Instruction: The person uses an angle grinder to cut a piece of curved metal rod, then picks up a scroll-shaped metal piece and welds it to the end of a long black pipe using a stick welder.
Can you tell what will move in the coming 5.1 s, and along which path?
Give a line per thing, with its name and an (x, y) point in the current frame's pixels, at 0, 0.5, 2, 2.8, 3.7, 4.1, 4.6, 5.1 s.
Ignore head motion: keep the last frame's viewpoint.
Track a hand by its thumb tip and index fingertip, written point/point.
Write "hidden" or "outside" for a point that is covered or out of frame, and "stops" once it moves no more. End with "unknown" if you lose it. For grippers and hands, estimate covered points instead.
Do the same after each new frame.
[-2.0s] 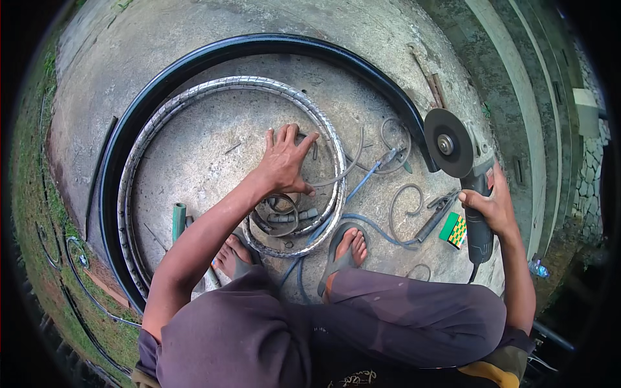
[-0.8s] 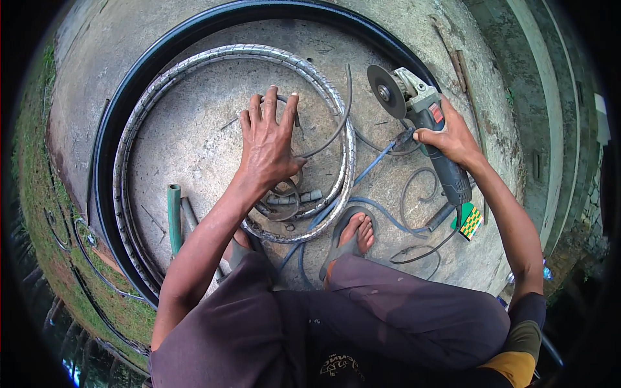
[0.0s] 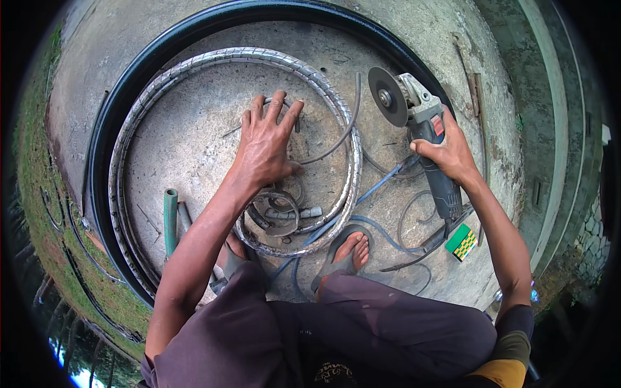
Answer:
angle grinder: (428, 138) (425, 138) (425, 128) (428, 121) (428, 118) stops
right hand: (415, 146)/(427, 106) (411, 143)/(422, 105) (411, 137)/(421, 97) (414, 130)/(420, 89) (414, 129)/(416, 89) stops

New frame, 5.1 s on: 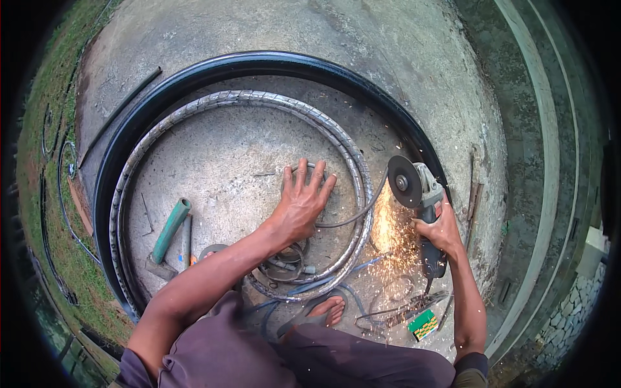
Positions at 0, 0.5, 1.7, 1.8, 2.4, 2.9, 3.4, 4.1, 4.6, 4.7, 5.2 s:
angle grinder: (428, 213) (428, 215) (420, 212) (419, 220) (433, 320) (406, 302) (418, 350) (369, 363) (367, 364) (367, 364) (362, 357)
scroll-shaped metal rod: (319, 225) (320, 226) (320, 227) (318, 227) (320, 235) (324, 249) (306, 215) (329, 216) (298, 234) (286, 223) (259, 220)
left hand: (303, 219)/(331, 175) (304, 218)/(331, 174) (304, 222)/(332, 177) (304, 222)/(331, 176) (321, 239)/(341, 184) (335, 324)/(340, 292) (303, 205)/(316, 177) (313, 213)/(329, 199) (278, 231)/(304, 219) (270, 220)/(292, 211) (276, 235)/(264, 222)
right hand: (414, 222)/(425, 186) (414, 222)/(426, 188) (405, 221)/(420, 191) (403, 228)/(418, 198) (431, 294)/(413, 275) (370, 283)/(393, 264) (408, 330)/(408, 329) (376, 357)/(373, 356) (375, 359)/(371, 356) (375, 359)/(372, 356) (366, 353)/(359, 359)

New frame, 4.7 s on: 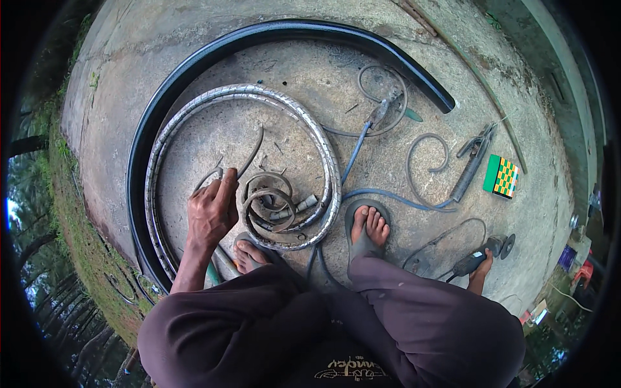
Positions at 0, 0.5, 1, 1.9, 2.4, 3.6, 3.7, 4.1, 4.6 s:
angle grinder: (480, 257) (474, 253) (480, 254) (497, 247) stops
scroll-shaped metal rod: (233, 180) (165, 193) (276, 148) (414, 167) (413, 149) (396, 138) (391, 134) (387, 130) (383, 132)
left hand: (232, 188)/(234, 169) (170, 193)/(169, 192) (277, 146)/(279, 128) (390, 149)/(387, 141) (391, 150)/(394, 148) (373, 163)/(379, 136) (367, 155)/(374, 128) (359, 143)/(362, 133) (352, 98)/(362, 63)
right hand: (487, 247)/(483, 245) (475, 245)/(475, 255) (489, 249)/(488, 257) (442, 148)/(442, 135) (433, 113)/(433, 96) (418, 108)/(411, 96) (414, 103)/(406, 92) (405, 101)/(413, 90) (422, 101)/(431, 65)

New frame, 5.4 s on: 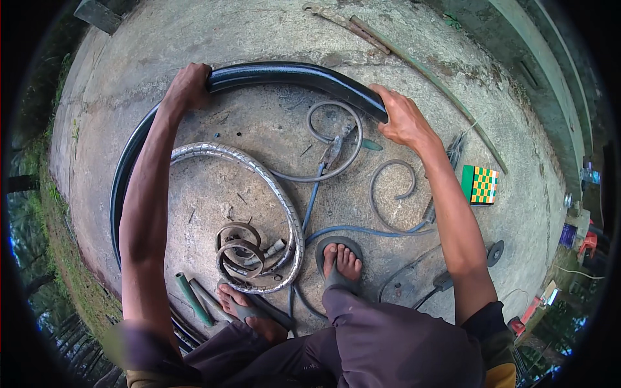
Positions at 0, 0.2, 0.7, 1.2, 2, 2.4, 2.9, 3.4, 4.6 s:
long curved black pipe: (152, 118) (147, 122) (127, 151) (105, 233) (120, 255) (115, 235) (140, 146) (178, 98) (196, 96)
left hand: (205, 92)/(207, 82) (196, 98)/(198, 88) (188, 107)/(182, 76) (137, 330)/(118, 319) (256, 265)/(248, 260) (244, 269)/(238, 264) (226, 319)/(221, 315) (165, 306)/(158, 297) (190, 294)/(183, 284)
right hand: (383, 123)/(373, 86) (374, 126)/(364, 88) (362, 121)/(348, 84) (364, 119)/(353, 81) (356, 86)/(348, 57) (367, 92)/(361, 65) (353, 112)/(356, 75) (369, 110)/(378, 97) (379, 104)/(374, 101)

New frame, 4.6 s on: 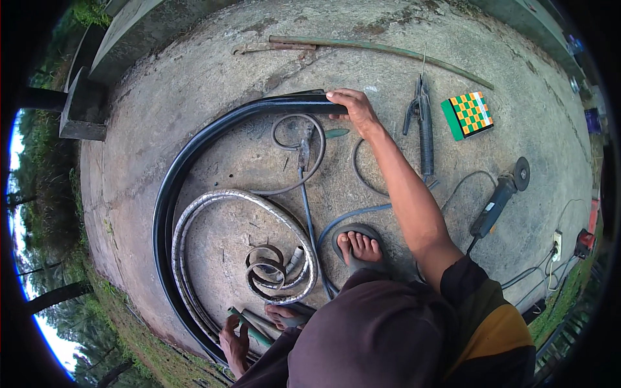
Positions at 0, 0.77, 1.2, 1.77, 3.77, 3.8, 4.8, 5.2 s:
long curved black pipe: (184, 162) (188, 151) (187, 155) (180, 159) (154, 217) stops
left hand: (245, 323)/(237, 316) (253, 316)/(245, 310) (253, 308)/(245, 299) (254, 318)/(248, 311) (221, 207)/(226, 188) (218, 212)/(222, 194) (213, 314)/(204, 299) (267, 215)/(257, 187)
right hand: (328, 95)/(326, 94) (336, 99)/(338, 100) (307, 117)/(312, 107) (317, 113)/(319, 103) (350, 236)/(357, 220) (349, 233)/(354, 218) (321, 146)/(339, 147) (318, 142)/(335, 143)

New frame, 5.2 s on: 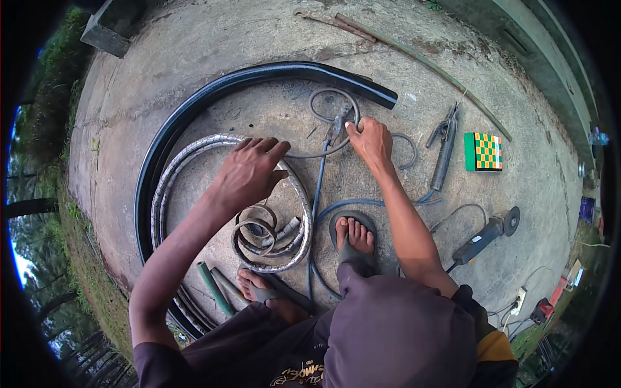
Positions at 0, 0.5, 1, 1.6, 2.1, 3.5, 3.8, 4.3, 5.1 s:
scroll-shaped metal rod: (335, 149) (342, 146) (342, 156) (349, 145) (340, 147) stops
left hand: (282, 175)/(282, 145) (339, 130)/(306, 113) (331, 126)/(313, 117) (341, 123)/(318, 108) (331, 122)/(308, 110) (328, 124)/(306, 112) stops
right hand: (347, 126)/(360, 133) (355, 124)/(358, 136) (358, 137)/(357, 148) (363, 129)/(361, 139) (354, 128)/(355, 140) (351, 137)/(349, 146) (363, 135)/(360, 142) (440, 158)/(462, 150) (398, 121)/(411, 92)

